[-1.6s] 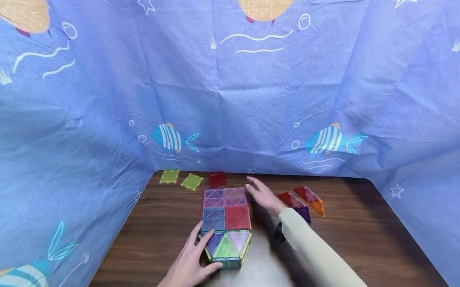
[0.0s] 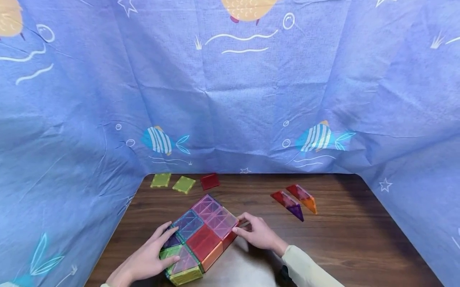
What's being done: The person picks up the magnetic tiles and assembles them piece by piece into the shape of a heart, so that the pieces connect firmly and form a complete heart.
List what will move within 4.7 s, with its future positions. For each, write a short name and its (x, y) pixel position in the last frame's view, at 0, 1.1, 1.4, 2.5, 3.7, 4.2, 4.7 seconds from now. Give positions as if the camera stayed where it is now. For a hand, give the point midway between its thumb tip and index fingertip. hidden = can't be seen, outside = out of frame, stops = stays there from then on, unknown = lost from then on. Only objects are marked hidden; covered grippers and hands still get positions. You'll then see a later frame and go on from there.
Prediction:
large multicolored magnetic tile box: (196, 238) (174, 250) (174, 249) (174, 249) (194, 209) stops
red square magnetic tile: (209, 182) (209, 182) (209, 182) (209, 182) (214, 181) (216, 181) (222, 177)
left hand: (178, 243) (159, 244) (158, 245) (173, 224) (211, 187) (211, 189) (219, 184)
right hand: (234, 229) (211, 247) (209, 251) (242, 245) (292, 204) (292, 205) (292, 210)

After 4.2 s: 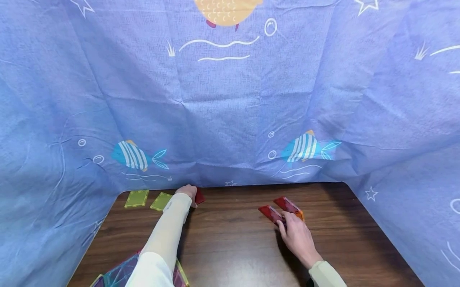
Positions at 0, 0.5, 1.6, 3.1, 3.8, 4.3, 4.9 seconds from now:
red square magnetic tile: (198, 196) (206, 192) (244, 215) (234, 233) stops
red, pink and purple tile trapezoid: (274, 214) (273, 216) (257, 223) (256, 224) (255, 224) (251, 221) (251, 221)
red, pink and orange tile trapezoid: (290, 206) (290, 206) (290, 206) (286, 204) (295, 217) (283, 233) (251, 240)
left hand: (193, 205) (202, 200) (238, 221) (243, 221) (242, 220) stops
right hand: (280, 220) (280, 226) (264, 234) (284, 205) (300, 217) (288, 231) (255, 239)

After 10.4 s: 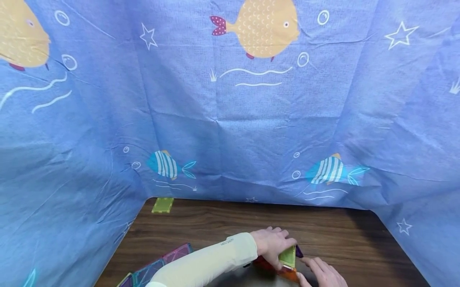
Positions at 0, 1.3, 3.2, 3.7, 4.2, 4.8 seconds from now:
yellow-green square magnetic tile: (162, 205) (162, 205) (167, 203) (171, 200) (222, 206) (273, 224)
left hand: (291, 260) (261, 234) (166, 208) (172, 206) (221, 209) (273, 229)
right hand: (300, 271) (284, 262) unknown

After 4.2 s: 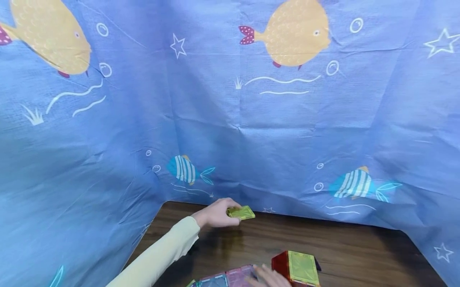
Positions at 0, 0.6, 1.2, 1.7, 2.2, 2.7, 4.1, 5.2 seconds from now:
large multicolored magnetic tile box: (227, 281) (227, 281) (227, 281) (227, 281) (227, 281) (227, 281) outside outside
red square magnetic tile: (280, 264) (280, 264) (280, 264) (280, 264) (280, 264) (280, 264) (289, 268) hidden
red, pink and orange tile trapezoid: outside outside outside outside outside outside outside (328, 284)
yellow-green square magnetic tile: (303, 268) (303, 268) (303, 268) (303, 268) (303, 268) (303, 268) (306, 267) (341, 277)
yellow-green square magnetic tile: (242, 213) (295, 236) (334, 269) (333, 281) (326, 285) (324, 273) outside outside
left hand: (240, 216) (294, 241) (326, 277) outside outside (296, 252) outside (218, 271)

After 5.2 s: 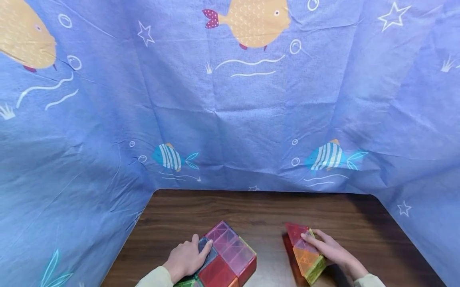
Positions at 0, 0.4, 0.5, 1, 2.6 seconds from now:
large multicolored magnetic tile box: (212, 265) (230, 253) (236, 251) (243, 247) hidden
red, pink and orange tile trapezoid: (303, 247) (299, 251) (295, 253) (282, 257) hidden
yellow-green square magnetic tile: (316, 241) (311, 246) (308, 246) (297, 261) hidden
yellow-green square magnetic tile: (316, 270) (305, 277) (301, 278) (272, 284) hidden
left hand: (205, 246) (217, 233) (221, 230) (230, 226) unknown
right hand: (309, 235) (305, 242) (301, 245) (290, 259) unknown

